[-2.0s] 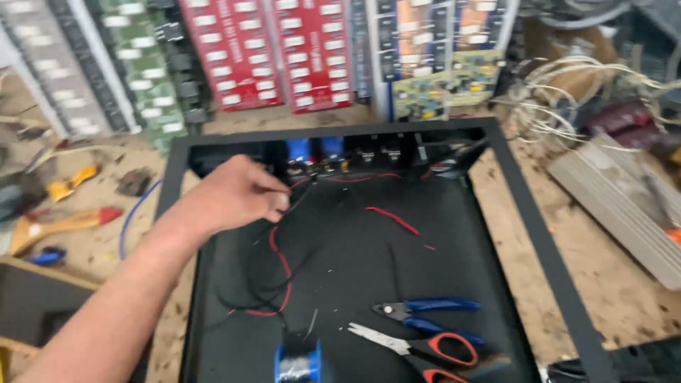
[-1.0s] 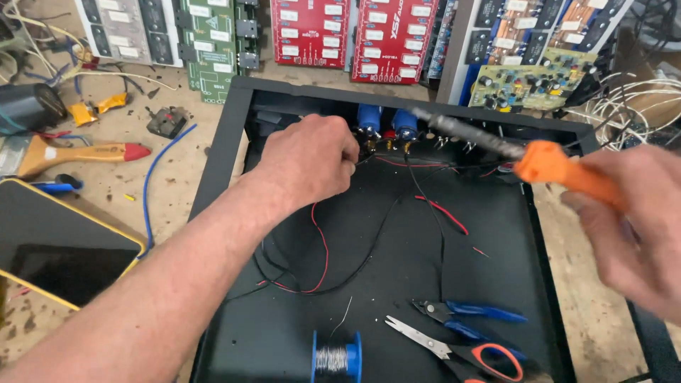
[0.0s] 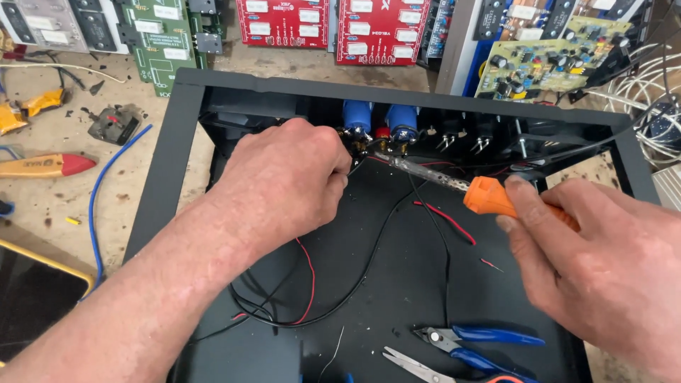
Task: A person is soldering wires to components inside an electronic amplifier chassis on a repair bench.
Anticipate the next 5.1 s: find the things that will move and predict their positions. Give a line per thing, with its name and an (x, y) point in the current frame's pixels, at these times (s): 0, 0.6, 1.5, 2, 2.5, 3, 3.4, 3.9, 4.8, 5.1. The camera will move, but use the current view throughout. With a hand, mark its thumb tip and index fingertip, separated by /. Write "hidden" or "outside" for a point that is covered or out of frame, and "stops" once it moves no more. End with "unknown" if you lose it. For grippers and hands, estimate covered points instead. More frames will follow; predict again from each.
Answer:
orange-handled soldering iron: (485, 196) (486, 197) (490, 196) (488, 197) (493, 177) (492, 176) (492, 168) (495, 170) (588, 194) (591, 200)
long black wire: (355, 166) (359, 166) (359, 165) (357, 165) (360, 163) (359, 164) (361, 163) (367, 160) (374, 185) (379, 180)
left hand: (307, 179)/(314, 203) (317, 179)/(317, 206) (317, 184)/(312, 200) (306, 185)/(314, 199) (310, 182)/(315, 196) (321, 179)/(316, 196) (321, 178)/(318, 195) (329, 183)/(320, 204) (343, 188)/(342, 213) (354, 196)/(350, 221)
right hand: (516, 225)/(511, 181) (517, 223)/(510, 182) (515, 217)/(514, 183) (512, 214)/(510, 175) (516, 199)/(514, 156) (516, 188)/(509, 159) (516, 181)/(507, 149) (519, 185)/(510, 149) (623, 222)/(627, 174) (625, 233)/(630, 175)

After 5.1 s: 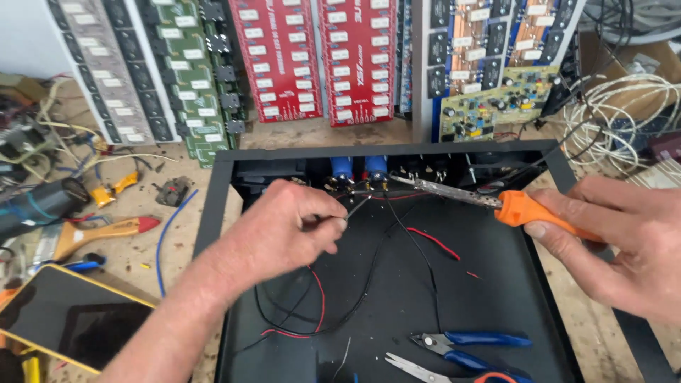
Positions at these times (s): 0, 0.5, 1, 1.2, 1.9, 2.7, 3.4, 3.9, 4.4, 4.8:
orange-handled soldering iron: (514, 209) (470, 205) (451, 200) (446, 197) (442, 200) stops
long black wire: (352, 211) (339, 194) (340, 190) stops
left hand: (335, 224)/(334, 242) (322, 216)/(318, 234) (312, 223)/(319, 233) (309, 224)/(318, 233) (312, 223)/(319, 232) (316, 218)/(321, 229) (319, 208)/(320, 224) stops
right hand: (540, 231)/(538, 187) (490, 221)/(492, 183) (468, 212)/(469, 182) (464, 215)/(464, 178) (460, 215)/(461, 183) (463, 214)/(460, 179) (461, 215)/(460, 186) (466, 213)/(459, 185) (467, 216)/(462, 186) (461, 217)/(459, 186)

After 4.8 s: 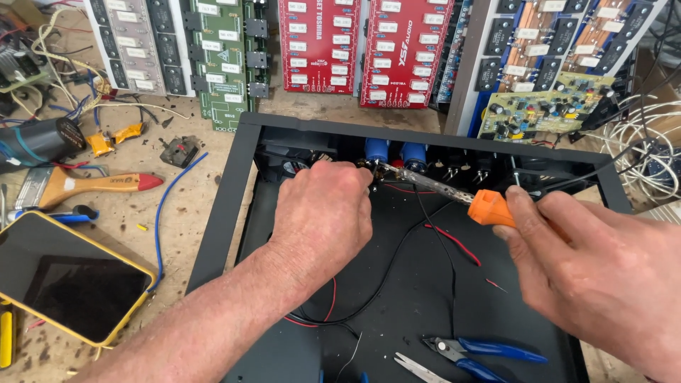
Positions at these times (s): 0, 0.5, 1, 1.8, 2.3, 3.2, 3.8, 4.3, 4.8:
orange-handled soldering iron: (486, 207) (484, 212) (488, 210) (488, 210) (485, 209) (480, 212) (485, 188) (480, 186) (490, 180)
left hand: (350, 196)/(350, 211) (342, 195)/(347, 212) (337, 196)/(343, 210) (336, 198)/(344, 206) (335, 200)/(344, 208) (342, 192)/(347, 207) (352, 191)/(346, 207) (360, 186)/(350, 206) (359, 186)/(347, 206)
right hand: (509, 225)/(514, 191) (512, 229)/(517, 200) (510, 238)/(514, 203) (509, 237)/(513, 199) (511, 229)/(513, 193) (513, 232)/(517, 191) (513, 207)/(535, 172) (541, 195)/(528, 169) (516, 198)/(536, 185)

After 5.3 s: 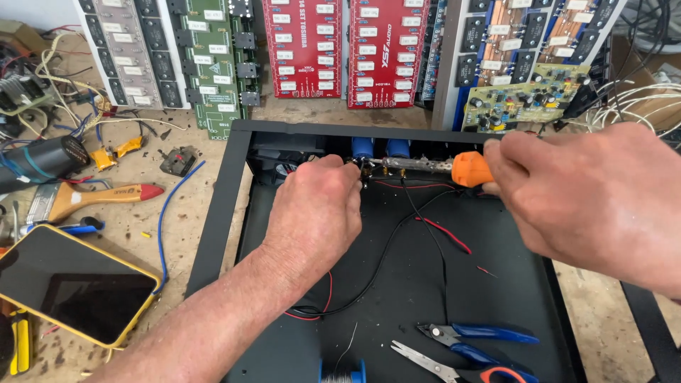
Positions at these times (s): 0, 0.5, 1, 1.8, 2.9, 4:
orange-handled soldering iron: (469, 169) (468, 171) (468, 180) (466, 185) (468, 184) (470, 174)
left hand: (348, 183)/(339, 204) (344, 183)/(341, 200) (343, 188)/(344, 200) (352, 186)/(352, 192) (355, 186)/(358, 183) (350, 187)/(353, 192)
right hand: (504, 174)/(515, 156) (513, 173)/(520, 162) (504, 196)/(503, 157) (528, 196)/(500, 166) (530, 191)/(503, 166) (488, 191)/(525, 178)

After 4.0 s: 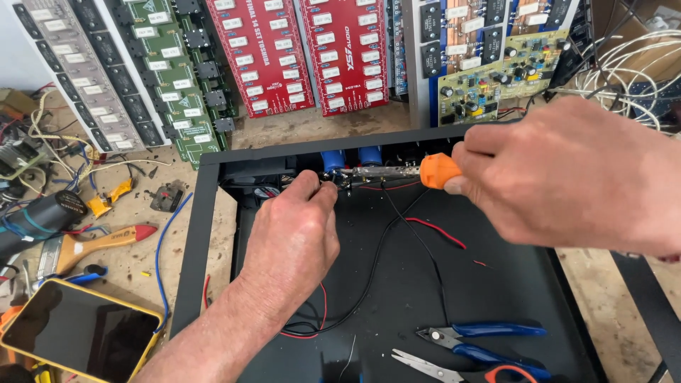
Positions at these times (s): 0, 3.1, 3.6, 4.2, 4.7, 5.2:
orange-handled soldering iron: (437, 171) hidden hidden (665, 256) stops
long black wire: (328, 179) (236, 254) stops
loose black wire piece: (353, 310) (353, 310) (345, 334) (353, 355) (356, 367) (406, 326)
left hand: (320, 203)/(325, 207) (265, 293)/(277, 255) (237, 303)/(242, 295) (350, 321)/(365, 311) (350, 343)/(372, 323) (415, 377)/(432, 378)

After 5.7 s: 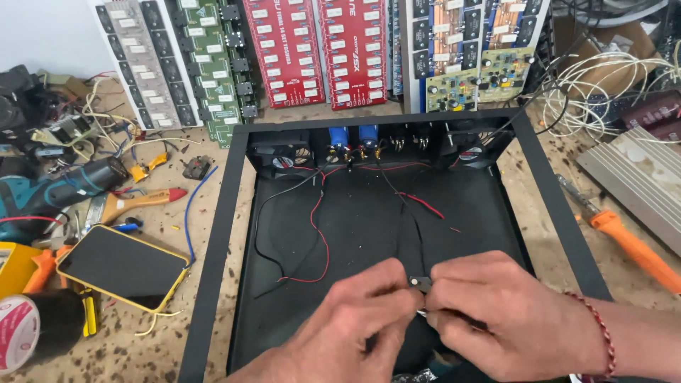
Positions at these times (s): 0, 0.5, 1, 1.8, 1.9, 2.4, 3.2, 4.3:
loose black wire piece: (417, 305) (401, 296) (422, 316) (402, 312) (372, 326) (336, 304) (343, 302) (350, 246)
blue spool of solder: (333, 327) (333, 327) (333, 327) (333, 327) (333, 327) (333, 327) (353, 337) (355, 300)
left hand: (394, 300)/(399, 327) (391, 303)/(413, 294) (403, 305)/(411, 309) (400, 326)/(397, 326) (390, 330)/(387, 326) (334, 360)/(315, 317) (306, 266)/(321, 247) (340, 237)/(355, 248)
right hand: (433, 308)/(456, 319) (448, 296)/(442, 291) (434, 315)/(440, 312) (455, 294)/(451, 286) (468, 292)/(461, 278) (464, 292)/(461, 278) (380, 329)/(371, 326) (380, 333)/(415, 309)

